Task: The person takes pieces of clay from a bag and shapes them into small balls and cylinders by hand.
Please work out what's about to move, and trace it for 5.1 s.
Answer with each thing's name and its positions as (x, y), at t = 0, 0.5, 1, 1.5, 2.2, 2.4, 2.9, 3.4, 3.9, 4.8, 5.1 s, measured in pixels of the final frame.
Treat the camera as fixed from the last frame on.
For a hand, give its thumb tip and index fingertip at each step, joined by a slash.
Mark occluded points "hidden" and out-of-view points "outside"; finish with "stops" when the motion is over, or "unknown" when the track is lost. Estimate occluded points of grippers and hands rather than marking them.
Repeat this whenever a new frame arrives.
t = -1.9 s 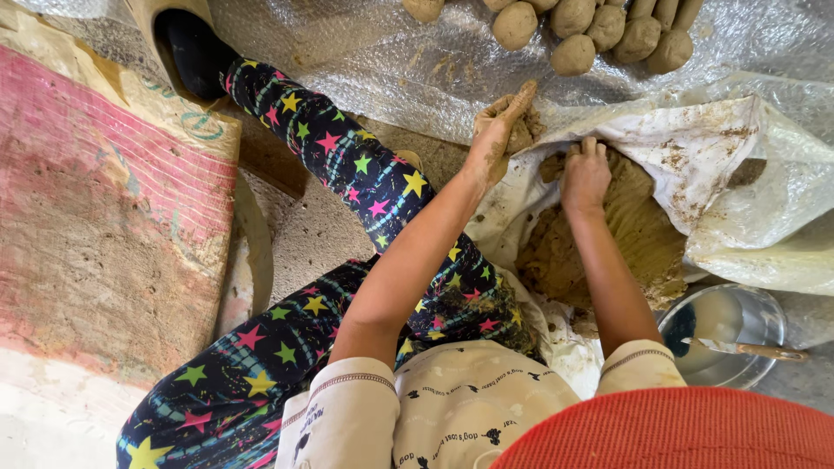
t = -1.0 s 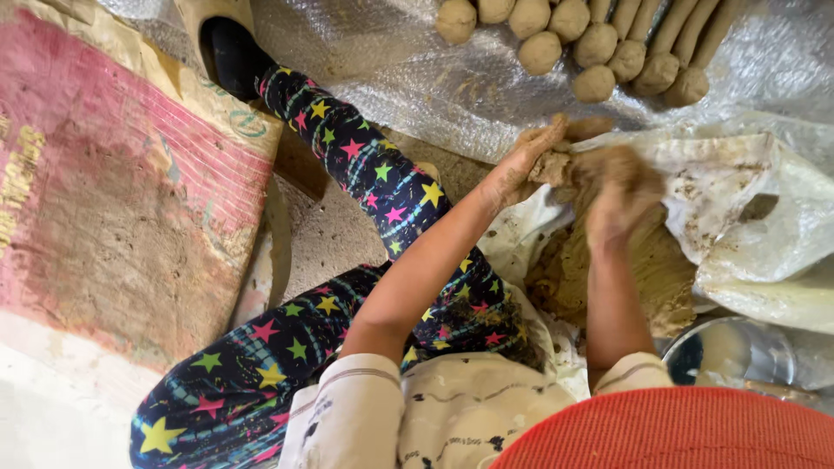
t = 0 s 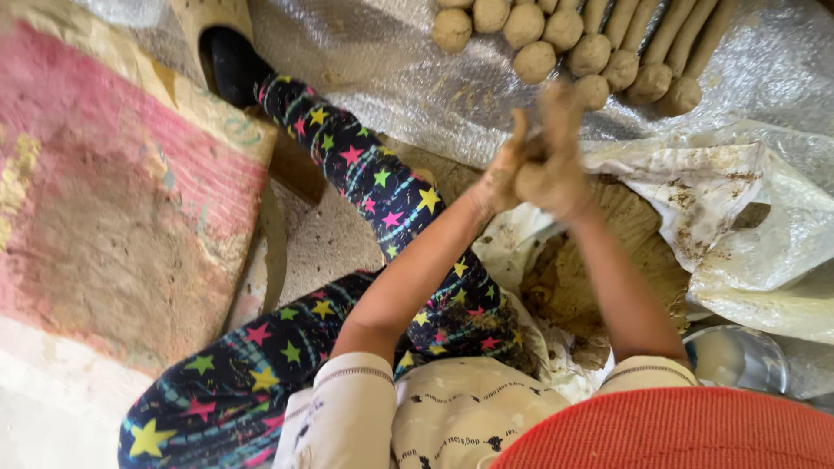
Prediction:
brown clay ball: (534, 159) (538, 170) (551, 140) (529, 148) (548, 154) (525, 138) (547, 140) (518, 163) (542, 154) (557, 120) (530, 130)
left hand: (535, 114)/(567, 127) (549, 117)/(569, 149) (534, 109)/(554, 108) (521, 100)/(547, 129) (495, 100)/(534, 87) (508, 101)/(559, 105) (536, 113)/(541, 85) (515, 93)/(569, 95) (492, 93)/(546, 71) (480, 88)/(511, 54) (524, 89)/(548, 102)
right hand: (538, 153)/(554, 128) (606, 148)/(621, 160) (632, 192)/(633, 193) (571, 212)/(565, 204) (550, 137)/(541, 139) (545, 144)/(547, 132) (592, 85)/(594, 31) (511, 201)/(520, 142) (506, 168)/(509, 173) (538, 126)/(548, 96) (666, 112)/(667, 79)

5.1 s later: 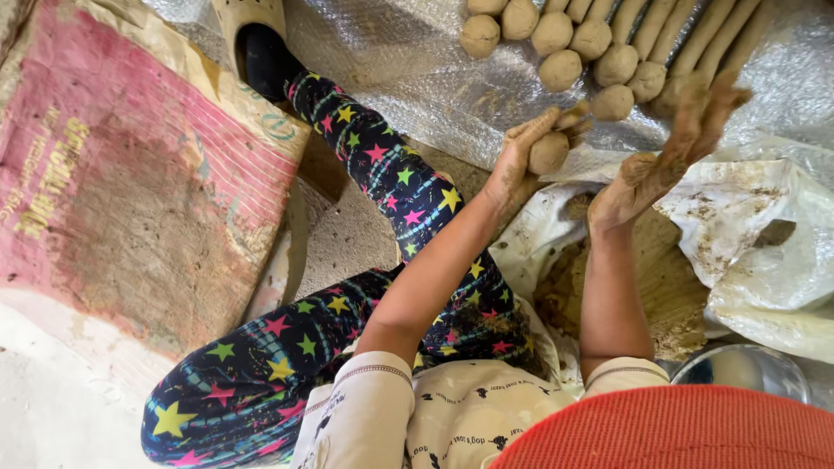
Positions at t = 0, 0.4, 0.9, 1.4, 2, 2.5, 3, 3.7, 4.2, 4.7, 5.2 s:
brown clay ball: (549, 152) (547, 146) (673, 131) (641, 125) stops
brown clay ball: hidden hidden hidden hidden hidden hidden hidden (575, 175) (574, 176) (549, 142) (550, 132)
clay-stained white cloth bag: (723, 205) (723, 205) (723, 205) (753, 189) (750, 156) (699, 170) stops
left hand: (545, 113)/(566, 127) (519, 100)/(550, 97) (500, 110)/(527, 95) (506, 107)/(531, 92) (510, 109)/(530, 94) (517, 108)/(541, 95) (528, 111)/(552, 102) (573, 133)/(592, 148) (568, 137)/(588, 157) (571, 121)/(568, 133) (527, 102)/(575, 102)
right hand: (683, 142)/(685, 111) (514, 179)/(540, 122) (676, 140)/(701, 147) (712, 152)/(741, 154) (686, 198)/(712, 167) (640, 215)/(675, 235) (627, 230)/(666, 251) (555, 186)/(572, 168) (557, 186)/(577, 172) (671, 195)/(679, 187) (649, 205)/(673, 209)

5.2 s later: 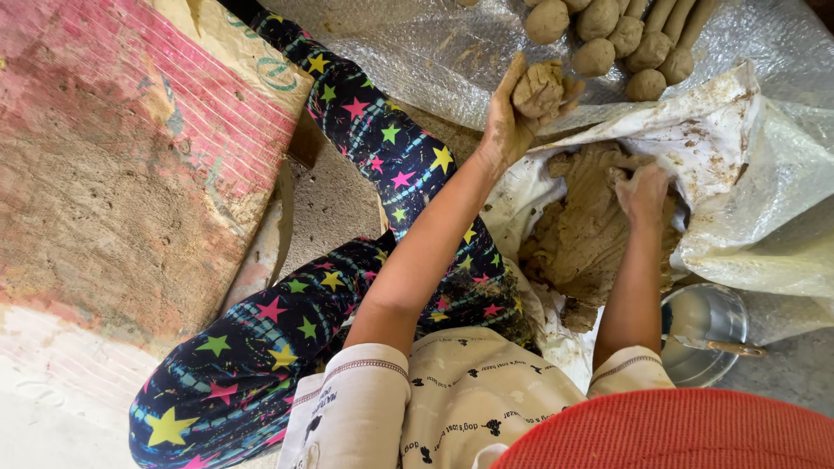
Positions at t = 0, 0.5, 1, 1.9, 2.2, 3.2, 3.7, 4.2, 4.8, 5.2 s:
brown clay ball: (538, 90) (548, 98) (492, 93) (410, 409) (321, 115) (429, 21) (652, 120) (481, 105) (439, 21) (442, 31)
left hand: (517, 54)/(565, 58) (552, 74)/(562, 65) (507, 46)/(511, 38) outside outside outside outside outside outside outside
right hand: (613, 171)/(633, 175) (600, 174)/(603, 162) (531, 57)/(562, 20) (469, 171)/(423, 87) (585, 203)/(672, 23) outside (493, 36)/outside (397, 39)/outside (525, 4)/outside outside

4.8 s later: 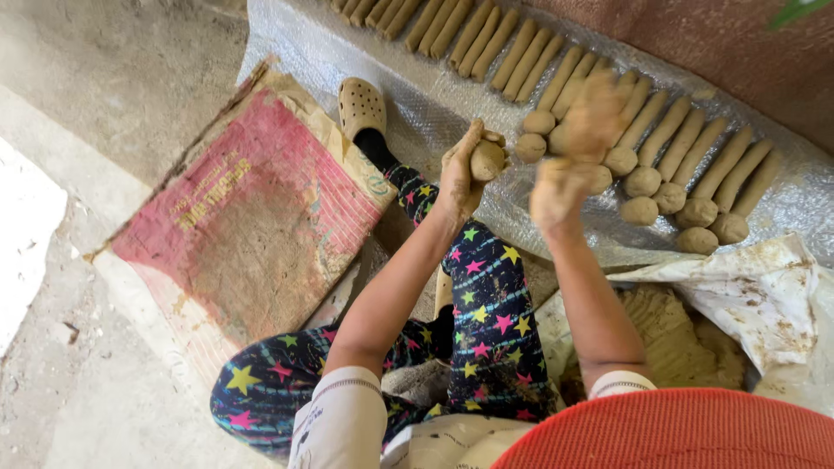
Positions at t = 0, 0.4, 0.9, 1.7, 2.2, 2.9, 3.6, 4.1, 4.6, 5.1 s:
brown clay ball: (487, 160) (488, 156) (473, 147) (470, 182) (500, 101) (491, 99) (525, 138) stops
left hand: (478, 124)/(497, 135) (476, 129)/(489, 110) (446, 112)/(501, 109) (425, 131)/(494, 137) (310, 96)/(351, 75) (323, 101)/(361, 83) (336, 101)/(369, 83) (353, 120)/(382, 100) (459, 132)/(490, 112) (602, 276)/(624, 278)
right hand: (539, 154)/(556, 101) (575, 80)/(572, 49) (481, 142)/(476, 111) (429, 207)/(431, 162) (490, 113)/(504, 83) (509, 106)/(481, 86) (711, 318)/(722, 307) (660, 335)/(709, 332) (653, 342)/(687, 345) (648, 374)/(678, 389)

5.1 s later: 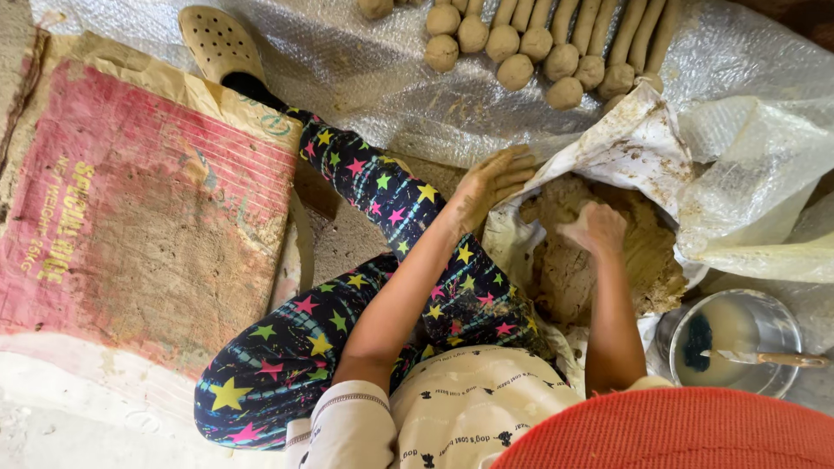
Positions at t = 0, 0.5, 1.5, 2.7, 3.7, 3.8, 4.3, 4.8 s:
brown clay ball: hidden (519, 175) (501, 157) (512, 154) (460, 193) (456, 198) (498, 196) (504, 170)
left hand: (506, 154)/(525, 148) (513, 140)/(537, 136) (503, 135)/(507, 130) (448, 117)/(517, 89) (444, 162)/(498, 106) (438, 154)/(478, 111) (451, 135)/(509, 112) (496, 140)/(509, 143)
right hand: (557, 227)/(582, 232) (527, 197)/(536, 180) (584, 212)/(582, 196) (488, 155)/(496, 139) (425, 261)/(408, 162) (429, 259)/(413, 166) (455, 244)/(457, 224) (602, 186)/(621, 164)

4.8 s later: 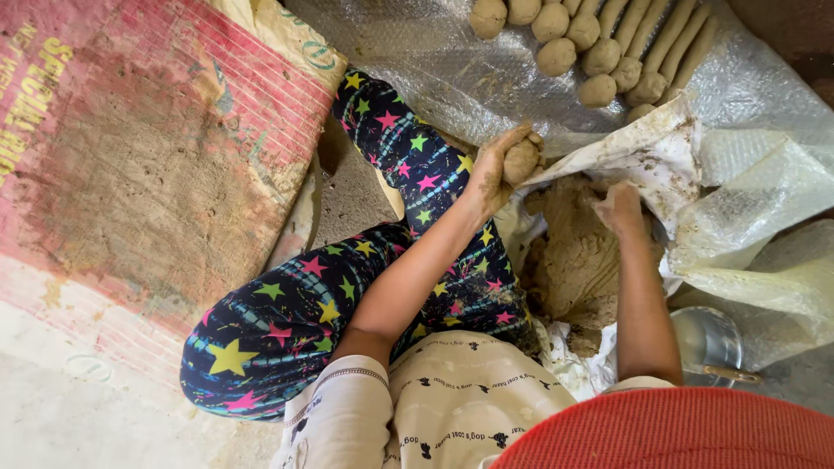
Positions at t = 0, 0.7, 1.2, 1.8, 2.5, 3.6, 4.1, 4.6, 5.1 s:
brown clay ball: (520, 160) (528, 163) (541, 167) (540, 162) (494, 173) (544, 166) (516, 149) (539, 141) (535, 140)
left hand: (523, 128)/(533, 135) (534, 132)/(542, 135) (550, 140)/(562, 136) (521, 111)/(570, 119) (473, 110)/(509, 60) (476, 90)/(538, 70) (525, 101)/(539, 96) (472, 94)/(545, 76) (520, 106)/(518, 68)
right hand: (584, 199)/(606, 183) (578, 209)/(589, 192) (600, 157)/(597, 156) (536, 135)/(540, 99) (473, 235)/(487, 137) (514, 197)/(513, 184) (502, 152)/(502, 118) (507, 147)/(503, 134) (627, 102)/(657, 6)

